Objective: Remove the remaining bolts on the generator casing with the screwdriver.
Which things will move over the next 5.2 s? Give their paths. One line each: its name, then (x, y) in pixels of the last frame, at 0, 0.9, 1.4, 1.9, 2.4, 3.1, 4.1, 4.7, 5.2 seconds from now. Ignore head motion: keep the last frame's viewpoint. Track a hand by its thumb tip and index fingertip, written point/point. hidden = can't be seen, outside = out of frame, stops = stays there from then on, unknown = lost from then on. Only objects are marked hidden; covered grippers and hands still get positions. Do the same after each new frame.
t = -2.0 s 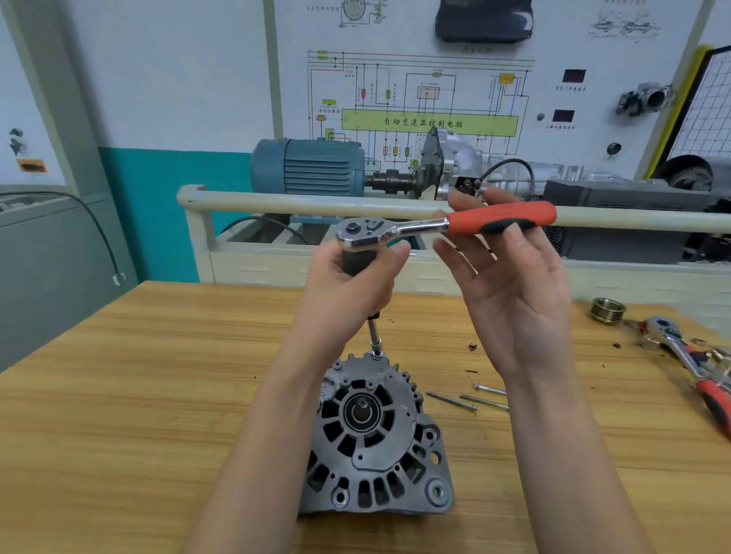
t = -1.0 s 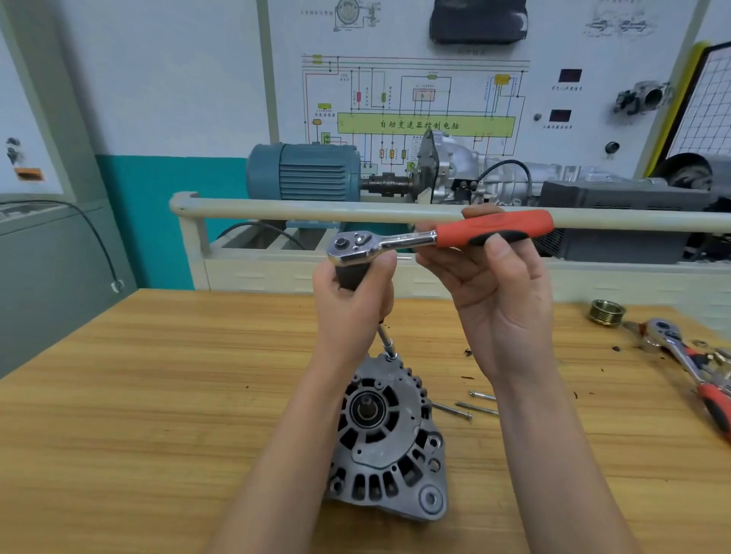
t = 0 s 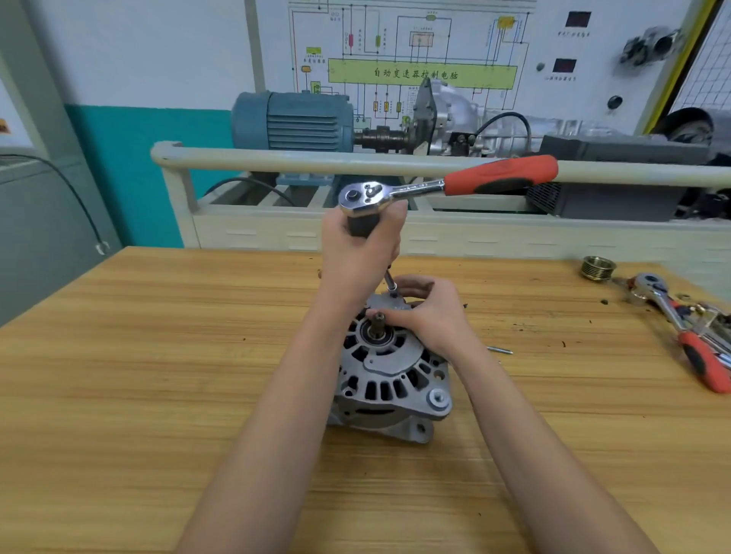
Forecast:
red-handled ratchet wrench: (447, 185) (428, 199) (425, 174) (450, 174) (445, 182) (447, 173) (424, 206) (427, 205) (441, 179)
black-handled socket screwdriver: (370, 242) (350, 239) (347, 229) (363, 229) (358, 229) (362, 230) (350, 231) stops
grey metal generator: (382, 363) (364, 358) (358, 358) stops
left hand: (399, 205)/(385, 233) (384, 203)/(364, 230) (373, 190)/(363, 211) (408, 203)/(383, 234) (393, 197)/(376, 224) (406, 214)/(384, 233) (382, 194)/(364, 215) (381, 195)/(364, 213) (394, 213)/(370, 230)
right hand: (364, 311)/(386, 285) (340, 318)/(363, 276) (478, 184)/(450, 147) (515, 153)/(470, 140) (507, 162)/(469, 145) (507, 156)/(459, 141) (453, 211)/(425, 171) (453, 204)/(425, 167) (469, 170)/(427, 155)

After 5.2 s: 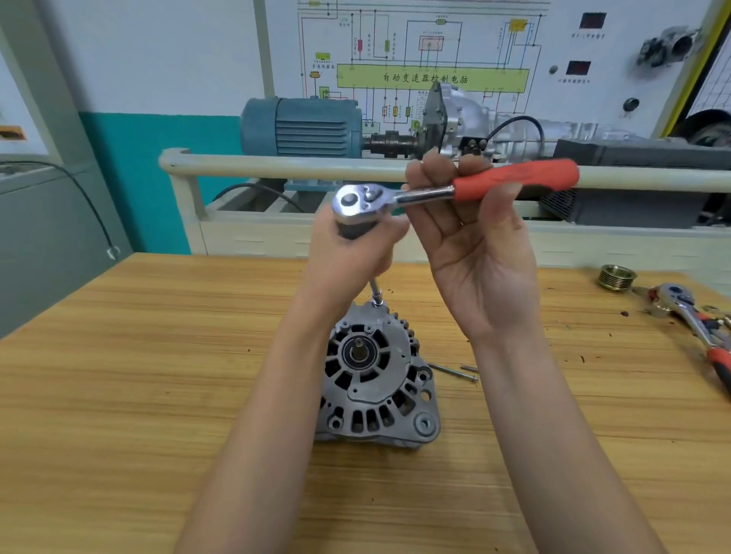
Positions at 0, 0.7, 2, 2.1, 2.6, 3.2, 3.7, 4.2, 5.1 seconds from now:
red-handled ratchet wrench: (457, 190) (420, 227) (399, 235) (419, 203) (417, 230) (444, 190) (474, 181) (478, 187) (445, 223)
black-handled socket screwdriver: (361, 247) (347, 247) (340, 248) (342, 251) (344, 247) (353, 244) (374, 230) (376, 229) (358, 239)
left hand: (404, 225)/(379, 243) (383, 221)/(378, 234) (374, 224)/(356, 229) (386, 239)/(359, 255) (379, 225)/(364, 243) (399, 227)/(374, 253) (420, 227)/(389, 238) (422, 235)/(384, 236) (400, 212)/(395, 230)
right hand: (490, 181)/(443, 165) (436, 234)/(411, 183) (389, 251)/(388, 199) (416, 210)/(394, 179) (401, 240)/(405, 193) (449, 183)/(428, 169) (476, 175)/(461, 165) (473, 182)/(476, 168) (425, 240)/(421, 188)

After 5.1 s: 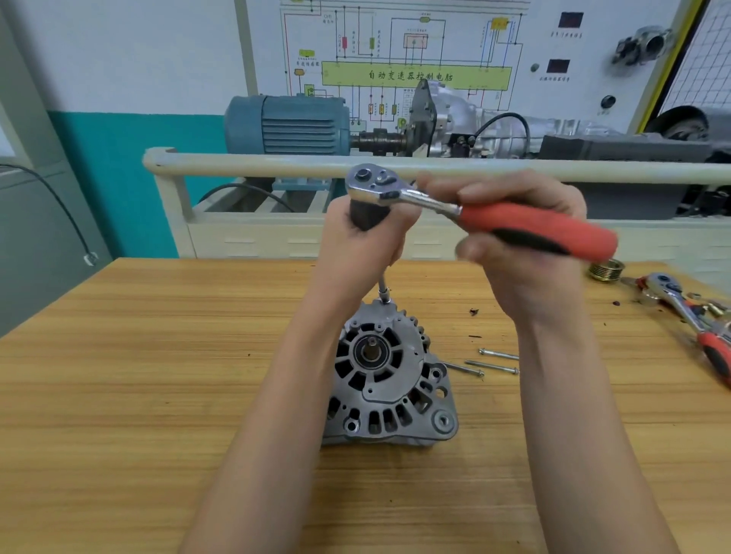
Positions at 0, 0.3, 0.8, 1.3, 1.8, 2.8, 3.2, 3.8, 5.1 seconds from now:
red-handled ratchet wrench: (468, 216) (491, 168) (482, 169) (492, 180) (462, 207) (483, 184) (479, 173) stops
black-handled socket screwdriver: (372, 235) (392, 245) (386, 244) (384, 240) (371, 238) (381, 244) (383, 245) (385, 246) (389, 255)
left hand: (414, 207)/(411, 225) (446, 231)/(417, 252) (434, 229)/(411, 247) (430, 220)/(407, 240) (411, 213)/(403, 225) (434, 229)/(411, 245) (437, 230)/(409, 248) (433, 231)/(407, 252) (442, 242)/(407, 260)
right hand: (457, 232)/(451, 178) (505, 165)/(479, 154) (491, 168)/(470, 158) (498, 177)/(481, 159) (452, 223)/(453, 185) (480, 185)/(469, 165) (482, 179)/(463, 163) (493, 182)/(473, 162) (480, 178)/(465, 159)

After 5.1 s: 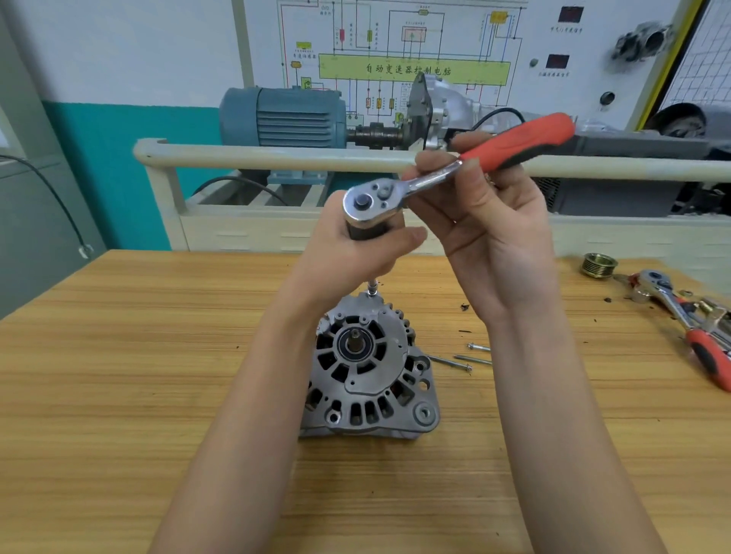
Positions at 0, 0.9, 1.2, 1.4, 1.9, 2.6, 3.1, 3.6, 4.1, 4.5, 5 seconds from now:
red-handled ratchet wrench: (461, 164) (465, 198) (466, 176) (452, 206) (470, 201) (464, 204) (475, 181) (473, 165) (477, 165) (485, 183) (475, 192)
black-handled socket screwdriver: (369, 244) (363, 236) (366, 240) (358, 231) (366, 234) (363, 235) (368, 237) (388, 250) (388, 244) (374, 236) (365, 233)
left hand: (423, 232)/(387, 250) (414, 219)/(390, 232) (418, 227)/(391, 245) (400, 209)/(392, 219) (409, 208)/(396, 220) (405, 219)/(392, 232) (416, 218)/(401, 237) (449, 253)/(413, 263) (443, 243)/(411, 261) (429, 221)/(411, 238) (414, 210)/(407, 218)
right hand: (458, 166)/(443, 147) (442, 203)/(442, 166) (451, 178)/(440, 155) (428, 214)/(431, 175) (453, 201)/(452, 168) (446, 210)/(448, 174) (457, 179)/(449, 160) (470, 165)/(449, 145) (467, 167)/(453, 150) (458, 182)/(459, 158) (440, 191)/(453, 164)

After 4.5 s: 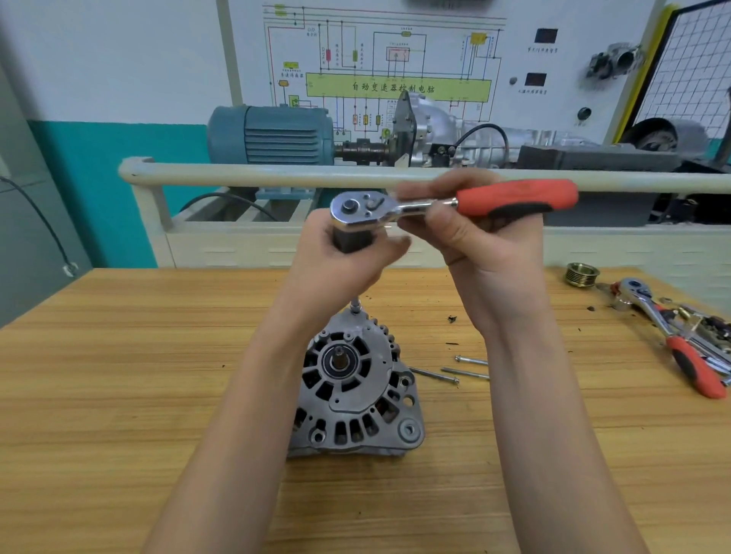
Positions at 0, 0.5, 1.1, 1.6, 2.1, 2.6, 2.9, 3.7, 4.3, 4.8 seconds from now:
red-handled ratchet wrench: (457, 203) (448, 212) (447, 208) (441, 213) (432, 214) (440, 189) (444, 199) (443, 182) (435, 180) (446, 181)
black-handled socket screwdriver: (353, 255) (346, 252) (346, 254) (343, 252) (336, 252) (348, 257) (347, 258) (359, 263) (366, 271) (362, 263)
left hand: (406, 240)/(389, 256) (392, 229)/(387, 236) (397, 234)/(377, 252) (387, 230)/(376, 242) (383, 237)/(375, 247) (403, 249)/(373, 263) (403, 254)/(378, 271) (416, 262)/(381, 277) (424, 271)/(391, 286) (420, 266)/(387, 278)
right hand: (428, 205)/(429, 181) (411, 214)/(423, 187) (411, 208)/(422, 182) (390, 220)/(418, 193) (386, 211)/(404, 187) (413, 200)/(413, 177) (413, 202)/(419, 174) (418, 194)/(422, 172) (419, 194)/(416, 165) (422, 194)/(424, 165)

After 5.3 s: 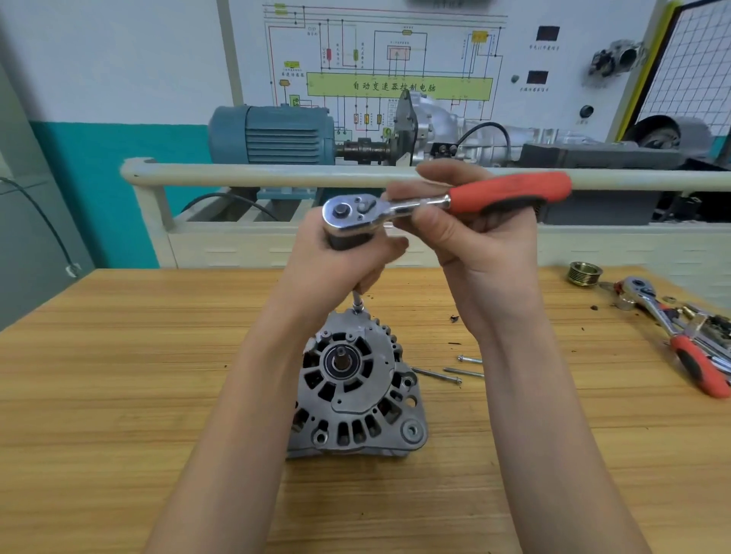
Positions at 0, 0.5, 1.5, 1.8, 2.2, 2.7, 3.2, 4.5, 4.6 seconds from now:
red-handled ratchet wrench: (449, 201) (436, 213) (443, 196) (442, 190) (439, 212) (438, 207) (444, 205) (433, 217) (439, 214)
black-handled socket screwdriver: (351, 256) (340, 250) (345, 251) (351, 257) (341, 244) (341, 247) (345, 247) (355, 230) (353, 231)
left hand: (407, 243)/(376, 263) (388, 230)/(380, 232) (394, 233)/(376, 247) (410, 249)/(377, 268) (381, 214)/(371, 235) (379, 212)/(367, 240) (386, 213)/(374, 242) (401, 224)/(395, 234) (401, 217)/(390, 223)
right hand: (407, 208)/(417, 169) (380, 225)/(411, 195) (404, 204)/(418, 180) (414, 203)/(423, 175) (386, 220)/(418, 194) (388, 215)/(416, 191) (394, 213)/(422, 192) (382, 208)/(428, 167) (387, 207)/(428, 181)

